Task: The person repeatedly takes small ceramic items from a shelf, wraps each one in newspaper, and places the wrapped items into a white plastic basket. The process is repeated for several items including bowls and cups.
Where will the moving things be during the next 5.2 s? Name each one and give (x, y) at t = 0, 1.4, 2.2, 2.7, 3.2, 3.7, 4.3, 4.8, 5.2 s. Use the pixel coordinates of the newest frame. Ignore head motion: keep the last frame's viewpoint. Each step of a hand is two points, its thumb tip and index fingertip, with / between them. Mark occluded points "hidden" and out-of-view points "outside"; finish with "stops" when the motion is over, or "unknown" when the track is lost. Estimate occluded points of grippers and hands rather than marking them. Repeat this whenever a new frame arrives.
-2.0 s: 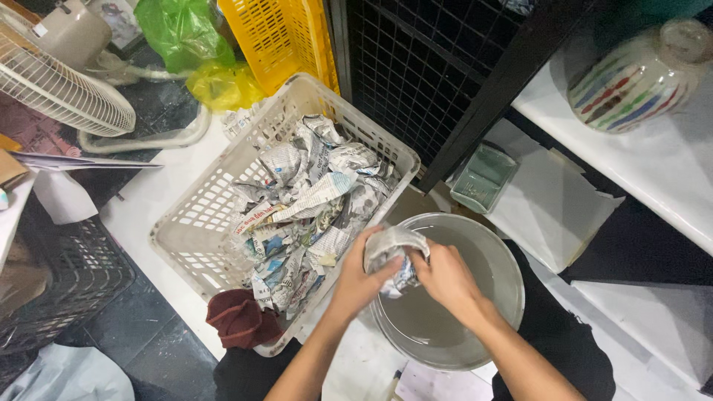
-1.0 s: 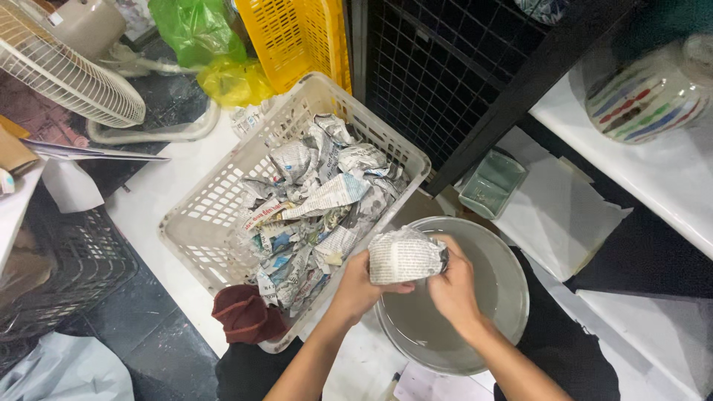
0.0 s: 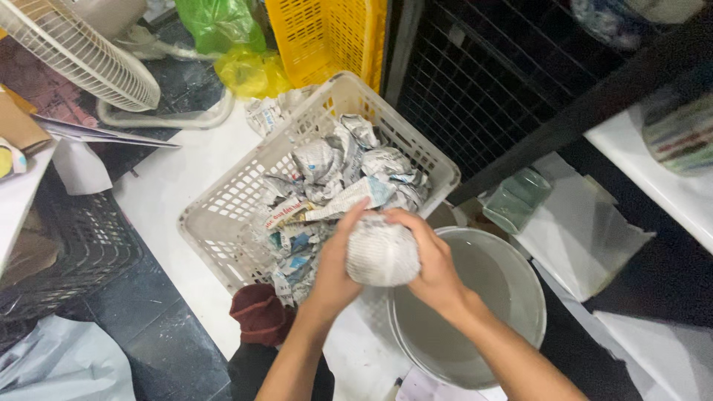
newspaper-wrapped bowl: (382, 253) (310, 129) (306, 136) (312, 130) stops
left hand: (384, 261)/(370, 209) (320, 223)/(311, 205) (271, 235)/(270, 217) (253, 250)/(234, 232) (244, 237)/(225, 219) (244, 238)/(229, 215) (248, 239)/(234, 214) (246, 235)/(233, 211) (234, 204)/(216, 196)
right hand: (387, 258)/(390, 218) (338, 133)/(311, 107) (296, 176)/(309, 107) (275, 229)/(255, 216) (253, 235)/(234, 249) (274, 251)/(270, 237) (283, 249)/(283, 242) (278, 255)/(275, 252) (250, 215)/(251, 214)

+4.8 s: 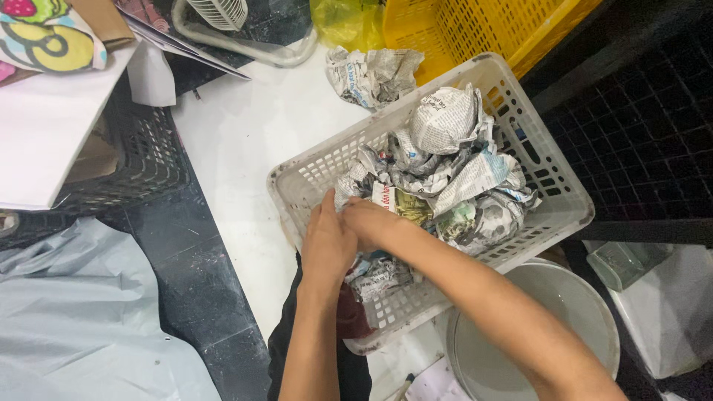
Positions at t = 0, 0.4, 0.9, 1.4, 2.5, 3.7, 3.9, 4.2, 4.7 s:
narrow newspaper strip with small blue label: hidden (338, 201) (433, 243) (604, 325) outside outside outside outside outside
left hand: (340, 221)/(327, 188) (348, 190)/(320, 170) (415, 249)/(411, 244) (554, 334)/(547, 321) outside outside outside outside outside
right hand: (351, 240)/(347, 236) (345, 196)/(343, 194) (467, 238)/(474, 214) (611, 331)/(643, 298) outside outside outside outside outside

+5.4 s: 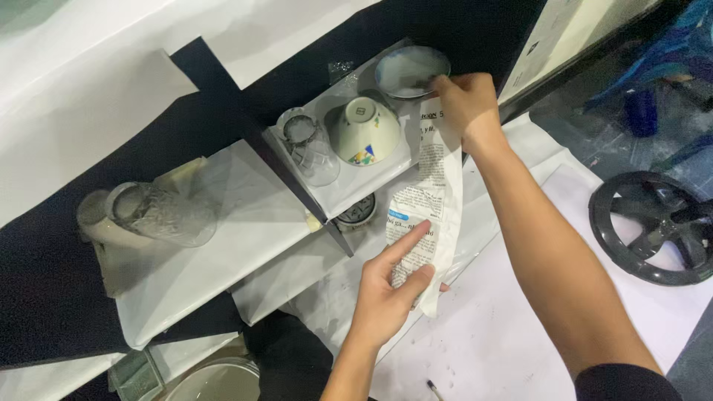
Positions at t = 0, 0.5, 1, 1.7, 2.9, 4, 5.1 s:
narrow newspaper strip with small blue label: (429, 206) (425, 218) (404, 231) (409, 226) outside outside outside
small white ceramic dish: hidden hidden (402, 86) (432, 105) outside outside outside
blue-rimmed ceramic dish: (411, 71) (373, 69) (355, 86) (355, 86) hidden hidden hidden
left hand: (433, 268)/(432, 224) (430, 274)/(431, 229) (414, 271)/(407, 223) (423, 284)/(406, 234) outside outside outside
right hand: (438, 74)/(432, 95) (396, 58)/(399, 77) (413, 83)/(431, 91) (453, 105)/(467, 104) outside outside outside

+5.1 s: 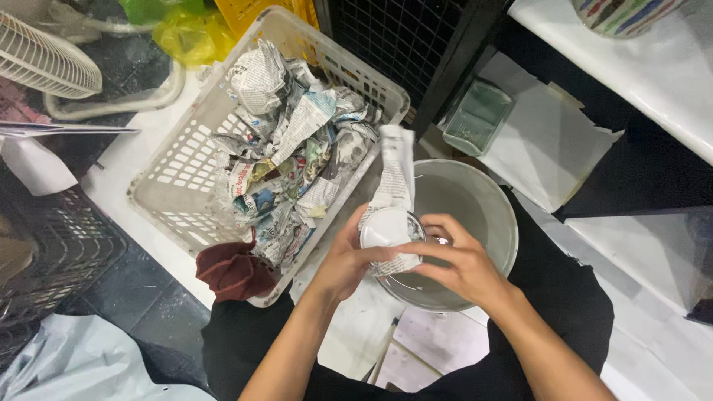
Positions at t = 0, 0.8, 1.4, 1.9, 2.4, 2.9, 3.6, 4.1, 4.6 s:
narrow newspaper strip with small blue label: (392, 198) (379, 245) (403, 230) (399, 237) (399, 250) (405, 258) (377, 240) (331, 225) (212, 172)
small white ceramic dish: (390, 232) (399, 247) (396, 246) (399, 248) (399, 252) (405, 258) (377, 240) (331, 225) (212, 172)
left hand: (391, 257)/(387, 207) (385, 240)/(388, 225) (383, 235)/(389, 233) (397, 241)/(403, 226) (390, 229)/(398, 221) (397, 237)/(405, 222) (390, 250)/(378, 225) (311, 208)/(319, 207) (176, 176)/(196, 174)
right hand: (413, 274)/(401, 247) (419, 291)/(409, 267) (411, 279)/(405, 262) (412, 243)/(413, 246) (403, 269)/(406, 198) (415, 239)/(412, 239) (399, 256)/(403, 225) (345, 224)/(338, 207) (217, 166)/(213, 150)

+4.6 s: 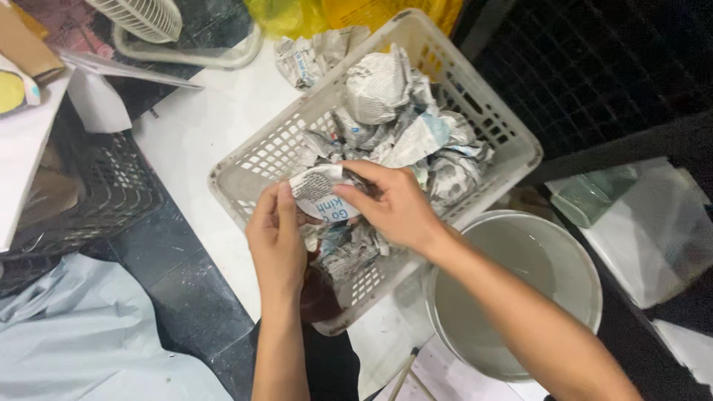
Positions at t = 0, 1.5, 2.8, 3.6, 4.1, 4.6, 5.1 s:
newspaper strip with light blue edge: (412, 143) (412, 143) (502, 275) (527, 353) (529, 328) outside outside
left hand: (285, 189)/(301, 187) (283, 193)/(281, 185) (488, 352)/(498, 333) outside outside outside outside
right hand: (337, 190)/(331, 168) (310, 192)/(294, 176) (577, 271)/(558, 264) (598, 371)/(601, 358) (607, 397)/(606, 351) outside outside

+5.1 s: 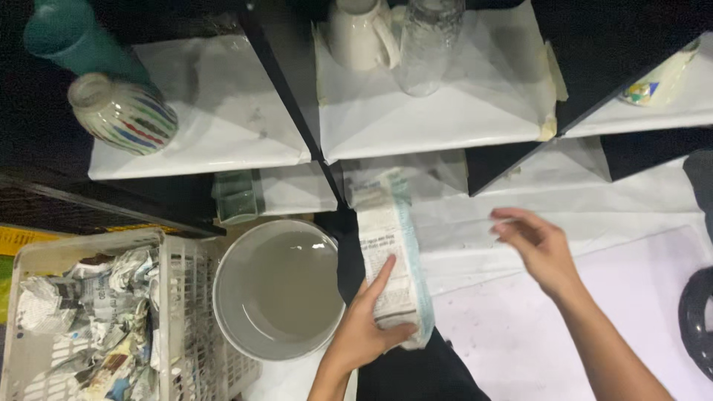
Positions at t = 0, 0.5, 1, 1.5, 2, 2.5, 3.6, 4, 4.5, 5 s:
newspaper strip with light blue edge: (390, 258) (417, 258) (422, 266) (366, 262) (258, 289) (171, 326) (132, 309) (137, 304) (138, 310) (141, 300)
blue-rimmed ceramic dish: hidden (707, 14) (630, 78) (570, 128) (522, 168) (178, 332) (142, 345) (147, 342) (141, 349) (157, 340)
left hand: (412, 334)/(392, 258) (441, 327)/(417, 248) (444, 338)/(420, 254) (407, 335)/(370, 256) (313, 359)/(262, 282) (220, 365)/(175, 317) (162, 344)/(164, 320) (172, 341)/(167, 316) (164, 393)/(110, 336) (191, 351)/(187, 327)
right hand: (499, 229)/(495, 214) (642, 151)/(639, 154) (659, 70)/(650, 68) unknown

